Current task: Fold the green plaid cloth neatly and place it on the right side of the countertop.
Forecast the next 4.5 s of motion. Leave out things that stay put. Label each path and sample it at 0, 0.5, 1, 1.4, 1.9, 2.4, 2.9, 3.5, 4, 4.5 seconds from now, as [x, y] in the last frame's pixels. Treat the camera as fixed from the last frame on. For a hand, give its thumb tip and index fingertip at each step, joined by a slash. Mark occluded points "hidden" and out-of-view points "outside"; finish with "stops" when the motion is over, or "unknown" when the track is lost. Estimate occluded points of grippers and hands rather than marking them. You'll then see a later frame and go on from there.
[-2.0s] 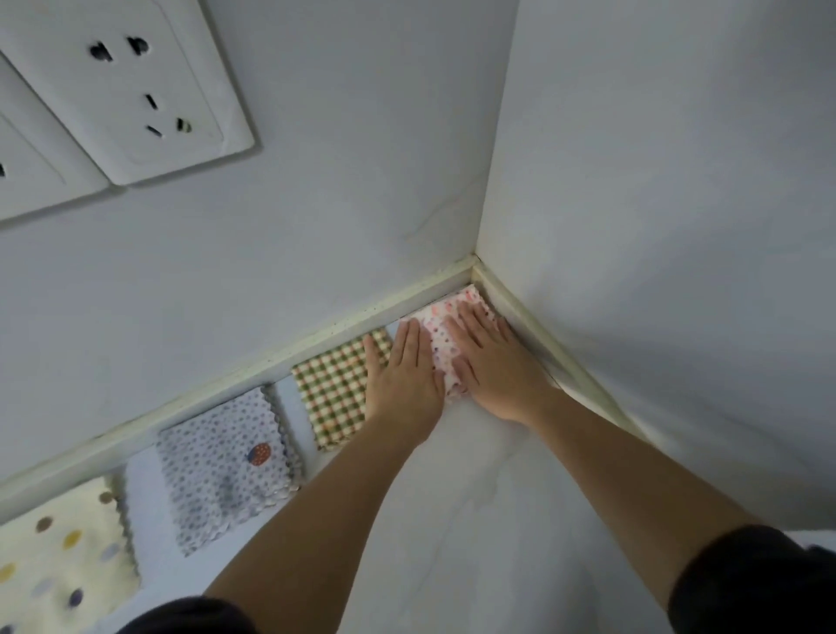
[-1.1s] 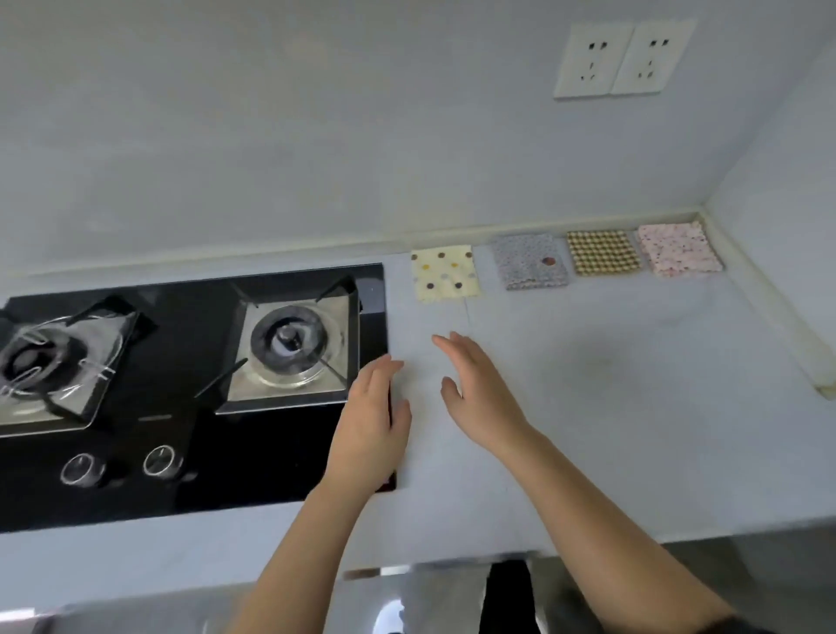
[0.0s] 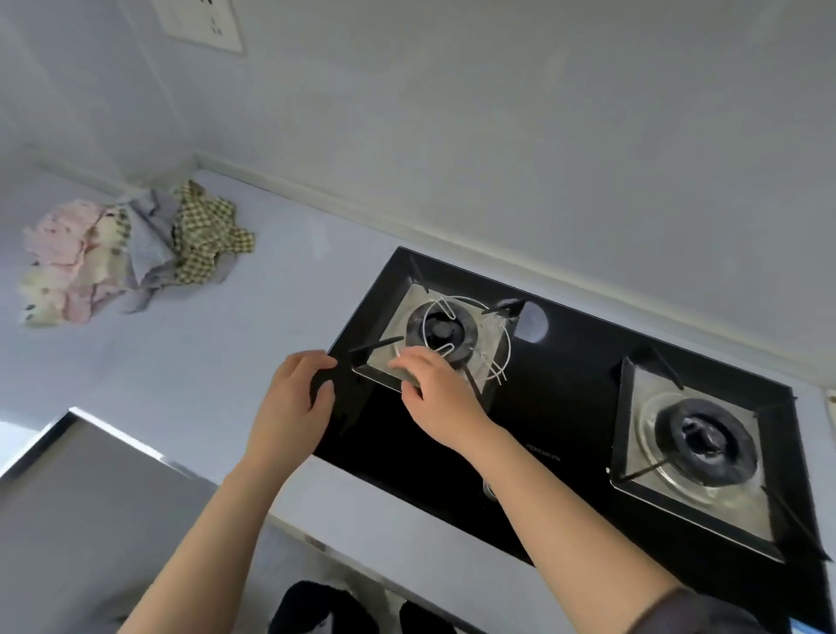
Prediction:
green plaid cloth: [209, 241] [209, 241] [195, 244] [178, 265] [223, 309] [220, 340] [214, 345] [198, 336] [211, 339] [185, 296]
left hand: [325, 379]/[336, 359] [182, 317]/[196, 308] [168, 281]/[174, 263] [166, 285]/[164, 272] [193, 321]/[199, 295] [177, 309]/[170, 317] [173, 320]/[185, 322] [139, 297]/[123, 310] [160, 312]/[158, 313] [104, 246]/[97, 249]
right hand: [406, 379]/[390, 361] [249, 328]/[245, 316] [202, 259]/[208, 245] [202, 266]/[202, 270] [264, 333]/[248, 337] [265, 337]/[249, 330] [242, 341]/[229, 322] [254, 329]/[250, 333] [258, 321]/[254, 325] [251, 277]/[251, 284]

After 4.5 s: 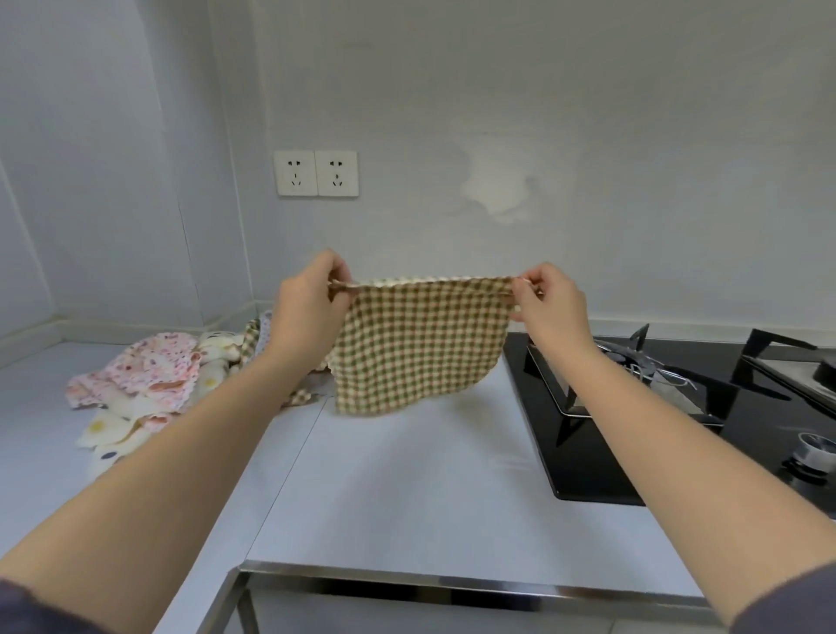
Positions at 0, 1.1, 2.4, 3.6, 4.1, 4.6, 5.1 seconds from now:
green plaid cloth: [418, 340] [421, 474] [419, 439] [405, 440] [407, 436] [410, 405] [404, 400]
left hand: [348, 286]/[348, 284] [326, 461]/[319, 462] [340, 398]/[332, 413] [396, 427]/[384, 398] [364, 394]/[356, 403] [390, 441]/[383, 437] [382, 403]/[378, 412]
right hand: [517, 282]/[515, 291] [505, 441]/[508, 455] [488, 403]/[490, 414] [421, 434]/[421, 404] [450, 407]/[437, 403] [452, 433]/[418, 401] [425, 435]/[404, 406]

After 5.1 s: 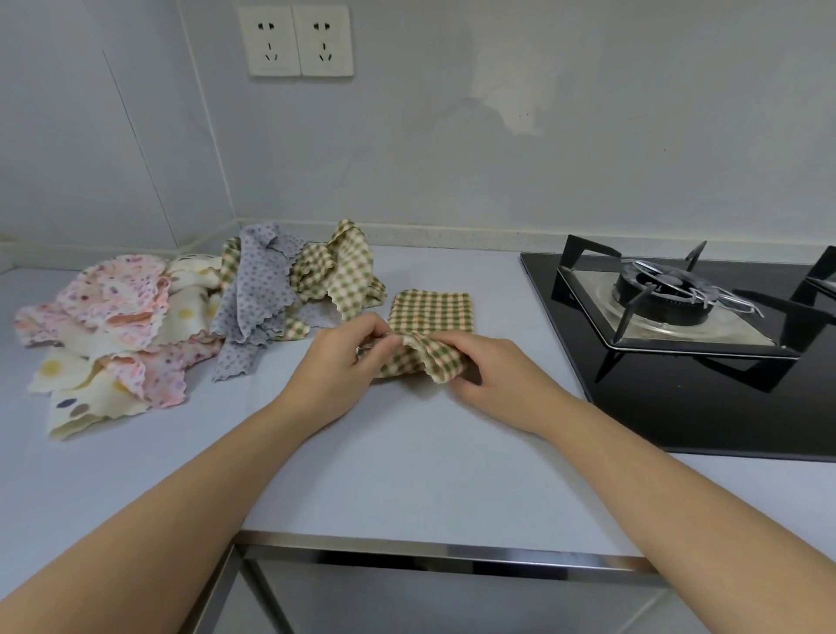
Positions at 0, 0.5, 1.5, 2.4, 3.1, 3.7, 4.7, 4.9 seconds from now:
left hand: [397, 337]/[392, 348] [401, 370]/[400, 372] [374, 319]/[376, 312] [391, 311]/[395, 304] [402, 355]/[384, 368] [387, 358]/[371, 370] [394, 339]/[399, 329] [393, 336]/[400, 330]
right hand: [450, 374]/[422, 339] [457, 365]/[451, 374] [464, 325]/[461, 333] [433, 336]/[428, 310] [439, 342]/[443, 314] [436, 350]/[438, 316] [440, 349]/[431, 339] [446, 339]/[439, 339]

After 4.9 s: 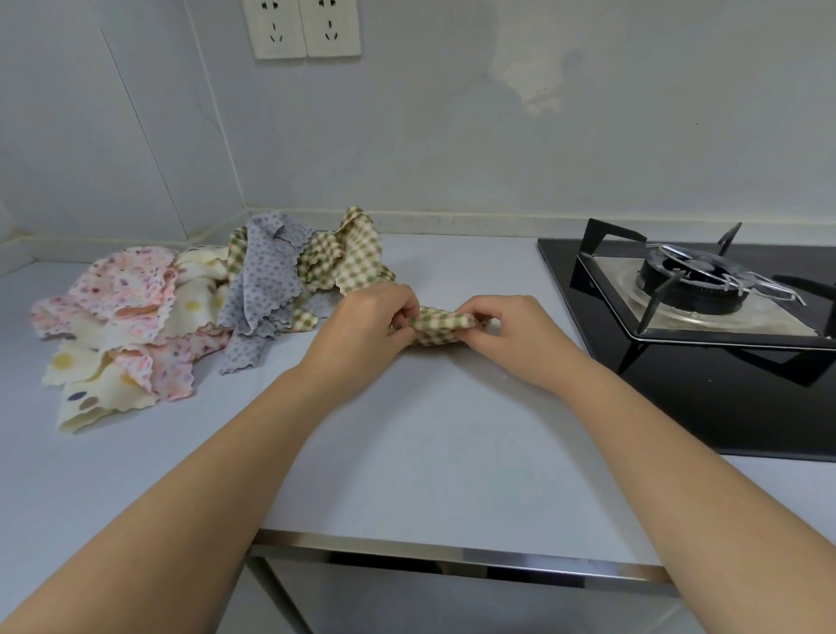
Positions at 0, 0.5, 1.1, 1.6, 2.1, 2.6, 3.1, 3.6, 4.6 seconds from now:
green plaid cloth: [438, 325] [436, 325] [438, 319] [456, 304] [487, 282] [526, 86] outside outside outside
left hand: [403, 327]/[409, 322] [394, 325]/[400, 318] [410, 284]/[417, 281] [429, 328]/[433, 311] [462, 340]/[465, 340] [468, 174]/[502, 135] outside outside outside
right hand: [457, 331]/[450, 330] [466, 324]/[454, 322] [455, 317]/[458, 302] [465, 253]/[461, 245] [463, 223]/[481, 234] [511, 102]/[534, 117] outside outside outside

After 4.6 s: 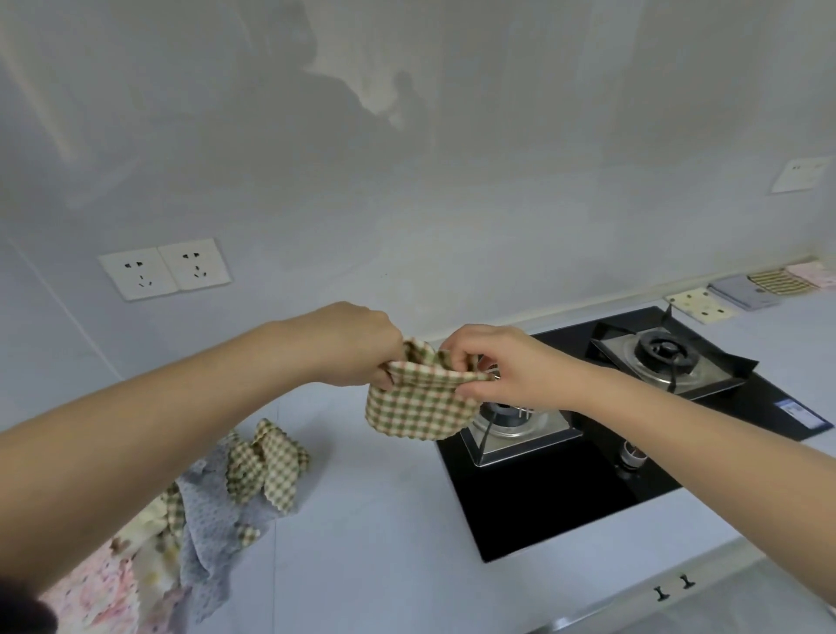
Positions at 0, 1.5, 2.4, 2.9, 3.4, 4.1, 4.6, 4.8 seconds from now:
green plaid cloth: [421, 396] [739, 347] outside outside [789, 278] stops
left hand: [396, 380]/[374, 371] [710, 341]/[690, 325] outside [817, 265]/[820, 276] [771, 266]/[765, 277] [762, 271]/[757, 268] [798, 283]/[785, 274] [817, 307]/[807, 301]
right hand: [456, 394]/[460, 378] [763, 332]/[776, 335] outside outside [801, 262]/[792, 265] [786, 276]/[782, 270] [805, 282]/[794, 273] [826, 294]/[811, 285]

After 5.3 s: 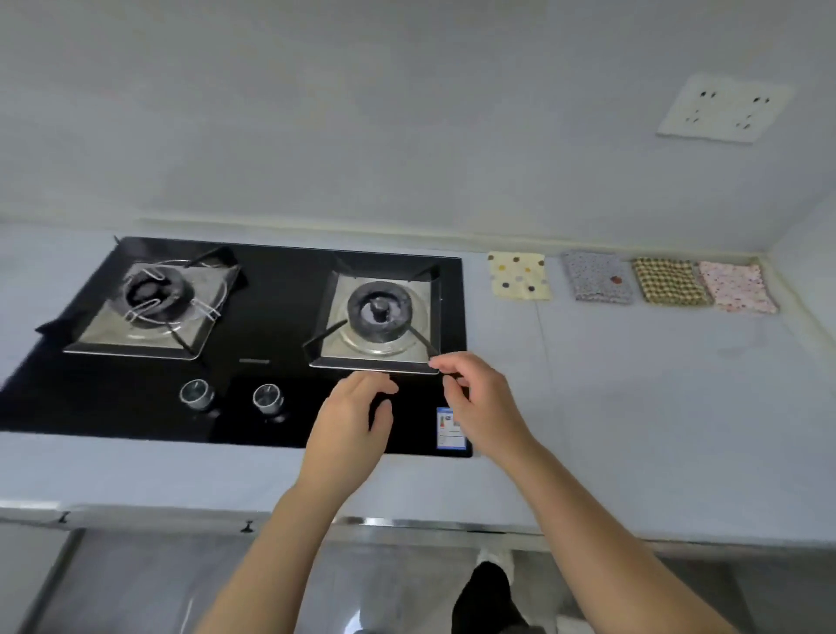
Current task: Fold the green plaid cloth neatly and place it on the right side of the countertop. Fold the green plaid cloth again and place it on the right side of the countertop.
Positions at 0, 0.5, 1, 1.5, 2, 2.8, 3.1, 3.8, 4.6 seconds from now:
left hand: [385, 400]/[398, 386] [147, 388]/[163, 374] outside outside outside outside outside outside outside
right hand: [448, 378]/[427, 363] [218, 352]/[196, 345] outside outside outside outside outside outside outside

